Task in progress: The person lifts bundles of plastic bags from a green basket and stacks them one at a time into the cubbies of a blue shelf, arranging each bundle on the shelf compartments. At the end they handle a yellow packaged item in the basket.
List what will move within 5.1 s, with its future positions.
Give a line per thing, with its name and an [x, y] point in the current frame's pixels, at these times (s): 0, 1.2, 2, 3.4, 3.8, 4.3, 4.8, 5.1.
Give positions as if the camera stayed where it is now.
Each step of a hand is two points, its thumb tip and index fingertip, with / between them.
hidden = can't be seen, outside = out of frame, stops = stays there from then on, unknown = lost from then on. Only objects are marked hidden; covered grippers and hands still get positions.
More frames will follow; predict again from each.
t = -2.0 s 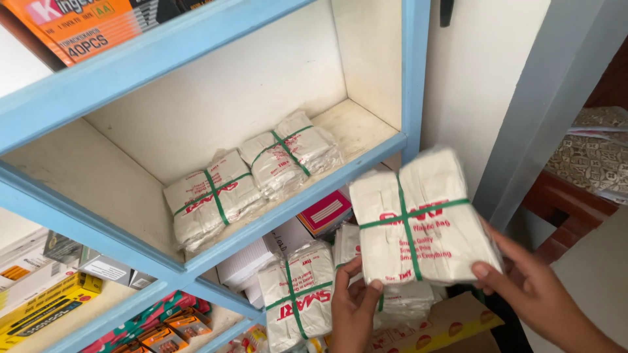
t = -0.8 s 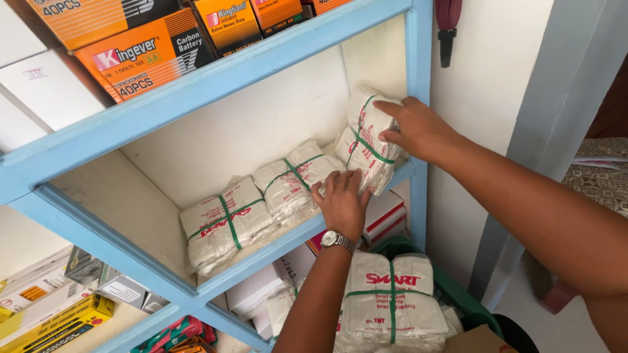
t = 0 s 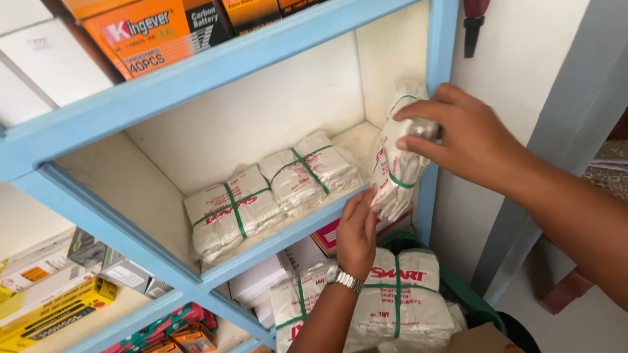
bundle of white plastic bags with green strap: [400, 157] [387, 299] [387, 299] [387, 299] [387, 299] [387, 299] [386, 303] [391, 313]
loose bundle of white plastic bags with green strap: [309, 171] [309, 171] [303, 163] [356, 150] [352, 143] [344, 142] [351, 153] [351, 153]
left hand: [374, 209]/[374, 189] [313, 286]/[324, 267] [296, 202]/[297, 184] [343, 182]/[321, 163] [343, 185]/[321, 165] [345, 187]/[318, 160] [351, 259]/[347, 245] [353, 304]/[340, 288]
right hand: [403, 148]/[400, 119] [451, 316]/[442, 299] [343, 179]/[329, 159] [347, 189]/[340, 164] [345, 180]/[336, 158] [340, 176]/[337, 148] [421, 273]/[419, 237] outside/[451, 328]

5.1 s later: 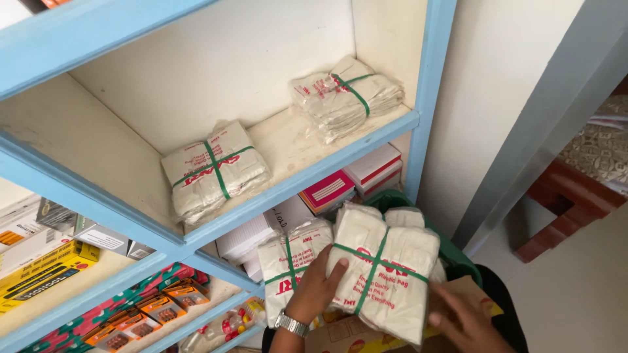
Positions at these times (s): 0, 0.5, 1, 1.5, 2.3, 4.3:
bundle of white plastic bags with green strap: [381, 270] [387, 289] [365, 271] [290, 221] [279, 153] [372, 281]
left hand: [344, 262]/[330, 246] [347, 299]/[347, 292] [329, 295]/[320, 270] [305, 263]/[290, 242] [270, 194]/[233, 175] [288, 323]/[287, 303]
right hand: [434, 316]/[437, 282] [441, 309]/[435, 283] [433, 292]/[431, 259] [350, 277]/[354, 224] [332, 155]/[331, 136] [431, 307]/[421, 292]

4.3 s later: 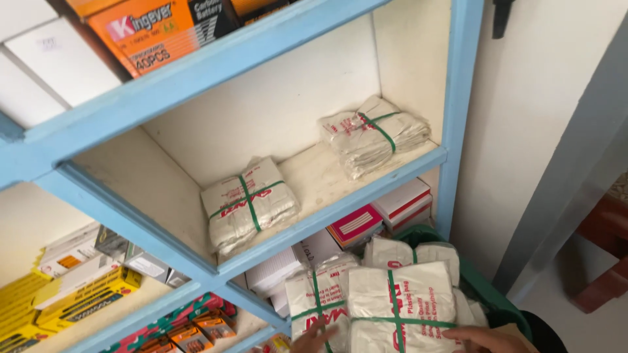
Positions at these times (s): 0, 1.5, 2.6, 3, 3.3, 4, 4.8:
loose bundle of white plastic bags with green strap: [374, 134] [359, 139] [348, 141] [344, 145] [356, 137] [348, 143] [374, 139]
left hand: [312, 351]/[311, 330] [327, 172]/[317, 150] [332, 168]/[320, 149] [329, 174]/[306, 152] [340, 173]/[316, 143] [336, 161]/[314, 148] [323, 174]/[317, 146]
right hand: [466, 346]/[454, 327] [386, 133]/[392, 120] [377, 135]/[392, 120] [376, 154]/[379, 126] [384, 153]/[381, 136] [374, 169]/[363, 148] [340, 177]/[327, 158]

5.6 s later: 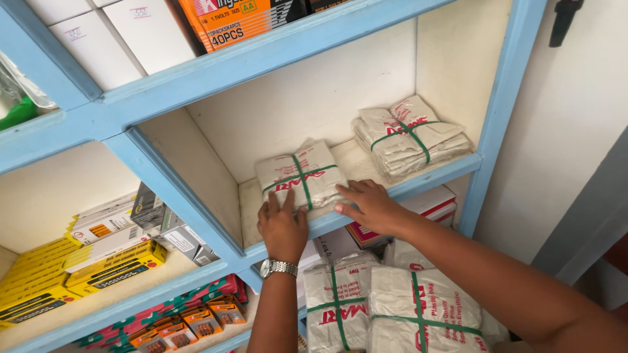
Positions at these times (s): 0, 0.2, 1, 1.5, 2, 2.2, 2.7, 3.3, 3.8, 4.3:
bundle of white plastic bags with green strap: [424, 314] [424, 314] [424, 314] [424, 314] [424, 314] [424, 314] [417, 305] [425, 293] [435, 283] [417, 280]
bundle of white plastic bags with green strap: [301, 177] [316, 172] [330, 163] [336, 156] [334, 164] stops
left hand: [303, 211]/[292, 190] [319, 203]/[309, 184] [320, 201]/[312, 178] [321, 194]/[317, 169] [333, 182]/[317, 164] [325, 212]/[318, 196] [390, 312]/[363, 287] [399, 331]/[383, 293] outside/[409, 281] [440, 343]/[428, 313]
right hand: [337, 211]/[337, 187] [354, 204]/[355, 179] [363, 200]/[366, 174] [365, 196]/[366, 173] [362, 215]/[362, 182] [394, 272]/[383, 239] [456, 316]/[466, 269] [472, 325]/[469, 293] outside/[462, 289] [456, 349]/[451, 301]

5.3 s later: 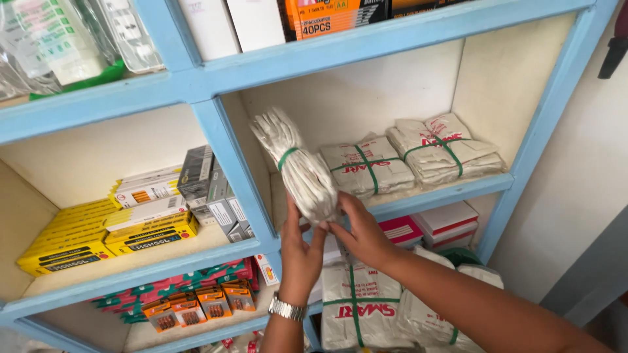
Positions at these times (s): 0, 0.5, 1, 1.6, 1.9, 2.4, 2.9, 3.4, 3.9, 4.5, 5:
bundle of white plastic bags with green strap: [296, 167] [281, 162] [279, 163] stops
bundle of white plastic bags with green strap: [366, 168] [366, 168] [366, 168] [366, 168] [366, 168] [366, 168] [371, 161] [364, 169] [356, 144] [324, 157] [309, 159]
left hand: [324, 225]/[287, 190] [294, 200]/[270, 179] [308, 217]/[284, 197] [311, 218]/[293, 195] [312, 219]/[300, 195] [316, 220]/[309, 200] [352, 184]/[331, 184] [350, 182]/[337, 183] [359, 186]/[338, 174] [336, 206]/[317, 178] [327, 205]/[308, 184]
right hand: [328, 224]/[332, 191] [303, 206]/[302, 174] [308, 213]/[300, 181] [309, 205]/[293, 175] [307, 204]/[294, 172] [314, 211]/[307, 187] [400, 178]/[392, 158] [386, 187]/[388, 173] [359, 174]/[368, 159] [329, 194]/[323, 176] [320, 191]/[316, 177]

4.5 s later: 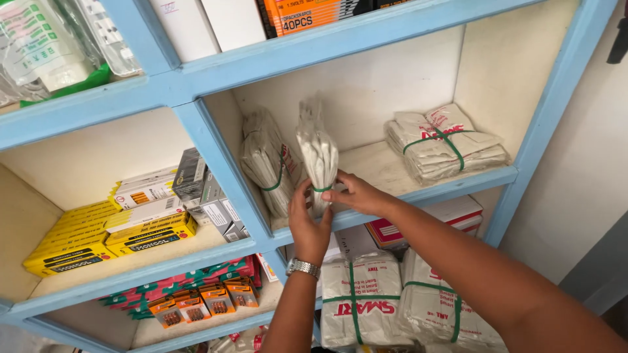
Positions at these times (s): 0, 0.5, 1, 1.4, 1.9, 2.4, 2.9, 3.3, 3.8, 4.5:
bundle of white plastic bags with green strap: [318, 157] [303, 159] [291, 155] [287, 153] [290, 153] [304, 140] stops
left hand: [330, 208]/[309, 181] [321, 207]/[300, 187] [313, 197]/[297, 189] [305, 195]/[292, 191] [323, 197]/[308, 192] [334, 198]/[325, 189] [403, 249]/[403, 230] outside/[410, 320] outside/[410, 313] [343, 212]/[334, 192]
right hand: [323, 196]/[317, 176] [314, 193]/[310, 178] [313, 191]/[307, 167] [309, 191]/[308, 165] [313, 185]/[314, 157] [385, 216]/[366, 198] [444, 241]/[429, 222] [540, 296]/[536, 272] [517, 333]/[514, 316] [464, 288]/[453, 276]

